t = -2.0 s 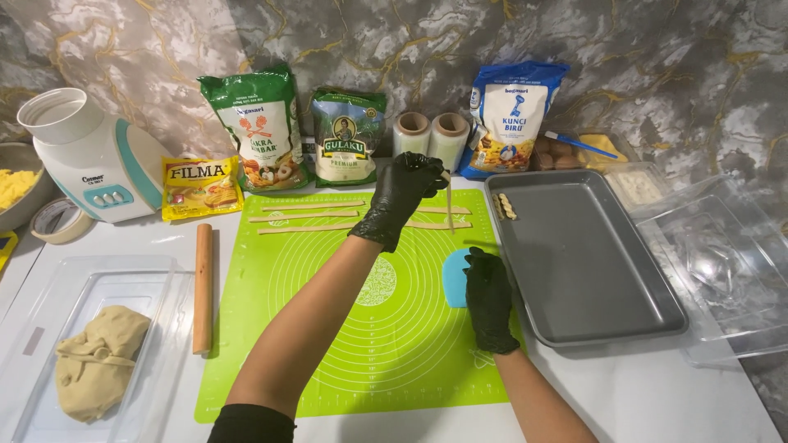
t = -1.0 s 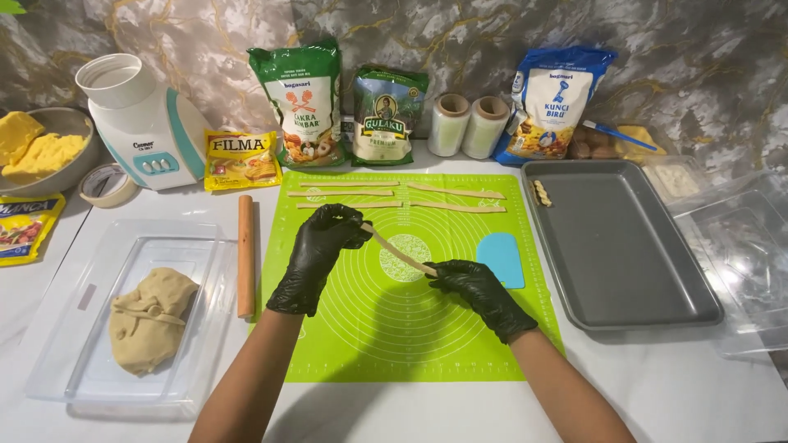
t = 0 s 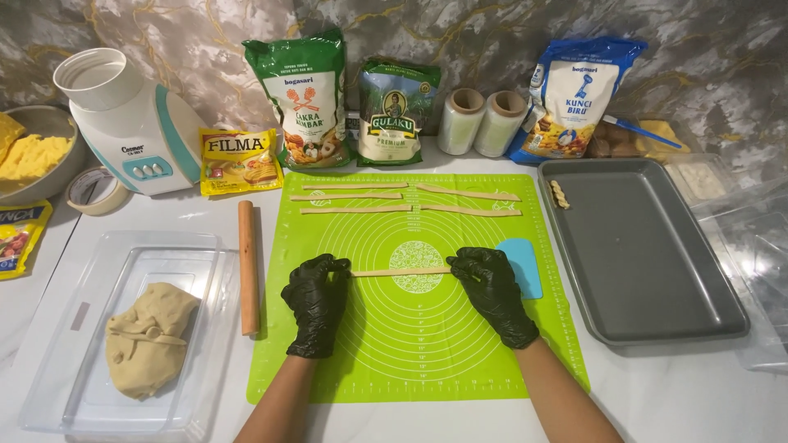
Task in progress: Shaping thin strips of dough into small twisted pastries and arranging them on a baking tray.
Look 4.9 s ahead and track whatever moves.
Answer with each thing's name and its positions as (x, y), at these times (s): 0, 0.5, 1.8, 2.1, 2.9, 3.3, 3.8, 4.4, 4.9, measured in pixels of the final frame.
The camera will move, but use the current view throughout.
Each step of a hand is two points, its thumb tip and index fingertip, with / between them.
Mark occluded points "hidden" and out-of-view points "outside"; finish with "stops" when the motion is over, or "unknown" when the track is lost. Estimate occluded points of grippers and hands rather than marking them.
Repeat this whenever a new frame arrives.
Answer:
left hand: (343, 270)/(345, 263) (343, 274)/(340, 252) (380, 291)/(367, 255) (373, 275)/(371, 243) (366, 259)/(370, 251) (377, 261)/(377, 228) (380, 244)/(375, 227) (385, 235)/(389, 231) (391, 231)/(392, 231)
right hand: (450, 269)/(449, 263) (457, 263)/(457, 239) (416, 297)/(432, 250) (413, 324)/(424, 270) (429, 305)/(428, 270) (411, 336)/(413, 296) (431, 330)/(420, 300) (428, 340)/(412, 321) (410, 330)/(415, 315)

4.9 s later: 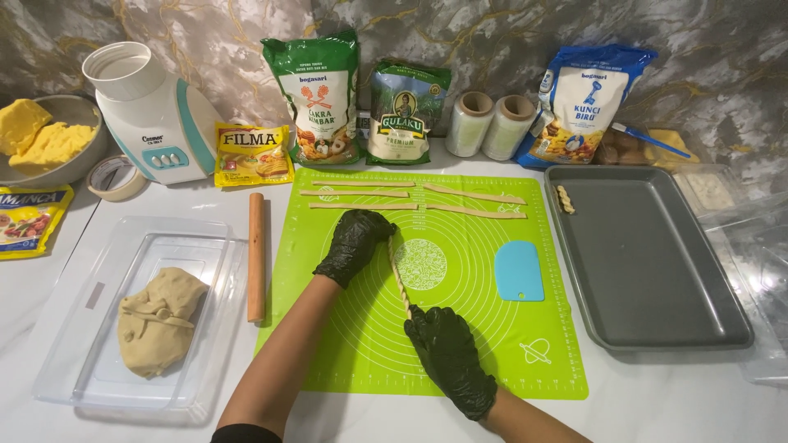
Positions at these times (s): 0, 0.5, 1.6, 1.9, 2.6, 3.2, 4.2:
left hand: (394, 229)/(395, 229) (363, 247)/(366, 247) (372, 267)/(372, 265) (367, 281)/(373, 260) (374, 259)/(371, 247) (361, 270)/(365, 267) (364, 297)/(372, 263)
right hand: (409, 326)/(414, 311) (443, 300)/(439, 285) (446, 291)/(440, 268) (436, 292)/(431, 258) (440, 307)/(436, 273) (436, 305)/(434, 273) (432, 308)/(427, 275)

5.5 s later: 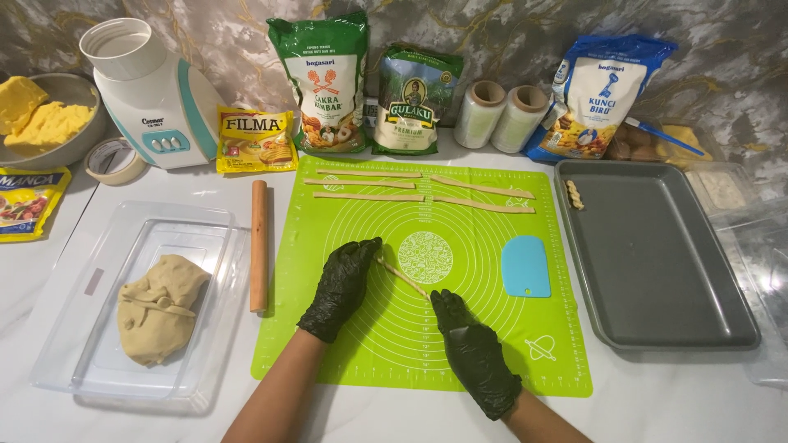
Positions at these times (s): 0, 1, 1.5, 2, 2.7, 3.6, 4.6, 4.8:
thin dough strip: (405, 278) (404, 284) (417, 278) (427, 270) (416, 266) (428, 269) (431, 252) (430, 250)
left hand: (367, 263)/(380, 241) (371, 255)/(375, 247) (371, 256)/(377, 245) (404, 253)/(414, 242) (413, 254)/(427, 236) (429, 249)/(424, 238) (426, 239)/(433, 239) (421, 237)/(427, 234)
right hand: (455, 324)/(437, 296) (437, 322)/(442, 313) (463, 287)/(460, 282) (459, 262)/(453, 252) (433, 254)/(427, 238) (432, 256)/(431, 246) (448, 256)/(441, 244) (449, 254)/(442, 243)

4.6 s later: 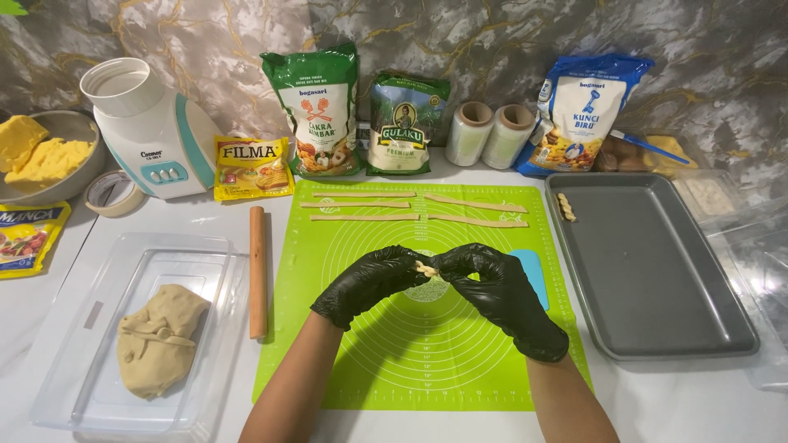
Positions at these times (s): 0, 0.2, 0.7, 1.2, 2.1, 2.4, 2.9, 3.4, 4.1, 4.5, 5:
thin dough strip: (426, 269) (425, 267) (421, 258) (423, 257) (418, 266) (419, 265) (420, 266) (418, 264) (419, 263) (425, 271) (519, 287)
left hand: (421, 257)/(428, 256) (416, 255)/(422, 251) (413, 262)/(410, 242) (410, 261)/(412, 247) (404, 268)/(408, 257) (406, 266)/(407, 261) (404, 265)/(407, 256) (405, 265)/(406, 257) (405, 264)/(408, 258) (410, 270)/(412, 260) (510, 275)/(508, 271)
right hand: (442, 273)/(435, 261) (443, 271)/(436, 260) (442, 258)/(437, 248) (434, 254)/(434, 243) (434, 262)/(431, 256) (436, 262)/(434, 252) (437, 265)/(434, 257) (439, 270)/(435, 254) (438, 268)/(435, 258) (441, 276)/(442, 274) (535, 303)/(537, 300)

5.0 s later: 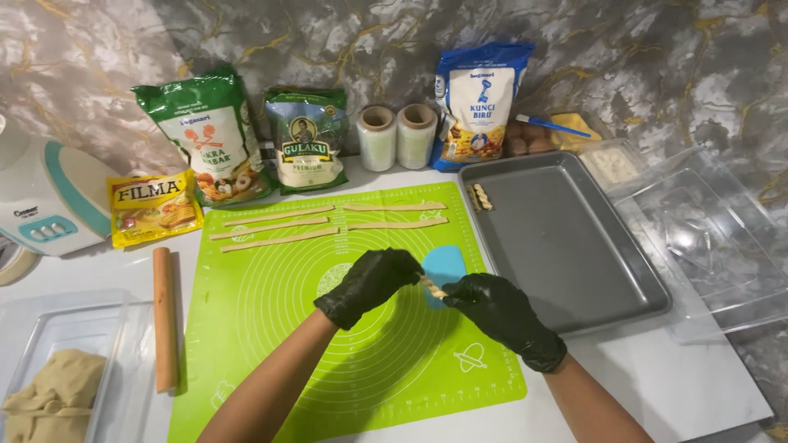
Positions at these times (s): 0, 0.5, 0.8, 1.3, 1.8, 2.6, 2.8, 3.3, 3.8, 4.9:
thin dough strip: (433, 288) (495, 193) stops
thin dough strip: (396, 224) (396, 224) (396, 224) (396, 224) (396, 224) (396, 224) (396, 224) (396, 224) (379, 230) (240, 266)
left hand: (424, 277)/(423, 273) (493, 170)/(491, 173) (486, 176)/(486, 172) (483, 183)/(483, 166) (483, 182)/(487, 170) (303, 263)/(308, 243) (299, 269)/(302, 250) (294, 269)/(298, 251) (295, 270)/(298, 252) (251, 256)/(310, 274)
right hand: (448, 302)/(451, 298) (505, 199)/(509, 203) (499, 208)/(503, 201) (494, 212)/(499, 209) (501, 205)/(504, 197) (502, 195)/(515, 184) (474, 186)/(489, 169) (435, 219)/(447, 222) (424, 208)/(435, 210) (290, 207)/(302, 196)

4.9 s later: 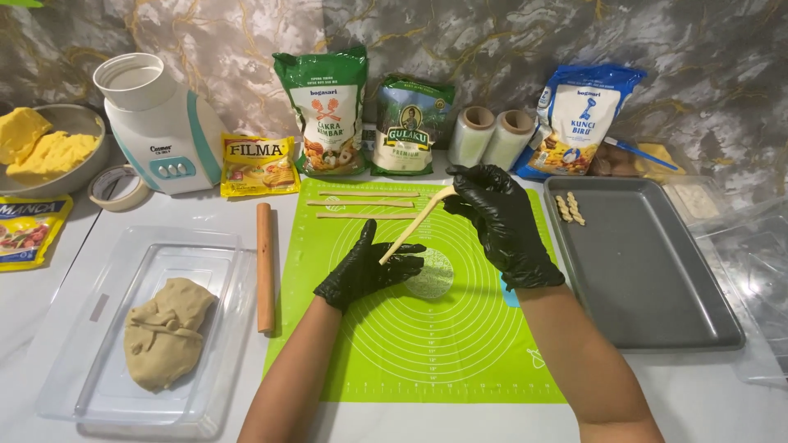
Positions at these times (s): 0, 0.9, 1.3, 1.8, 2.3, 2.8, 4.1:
thin dough strip: (416, 221) (418, 271) (415, 271) (411, 270) (413, 271) (413, 271) (410, 285)
left hand: (374, 220)/(415, 246) (372, 266)/(375, 265) (358, 268)/(366, 260) (353, 262)/(352, 237) (382, 301)/(374, 266) (381, 272)/(385, 241) (380, 262)/(397, 235)
right hand: (452, 179)/(459, 171) (459, 268)/(461, 261) (466, 270)/(467, 265) (457, 262)/(460, 236) (433, 282)/(443, 240) (428, 312)/(438, 265) (427, 353)/(422, 318)

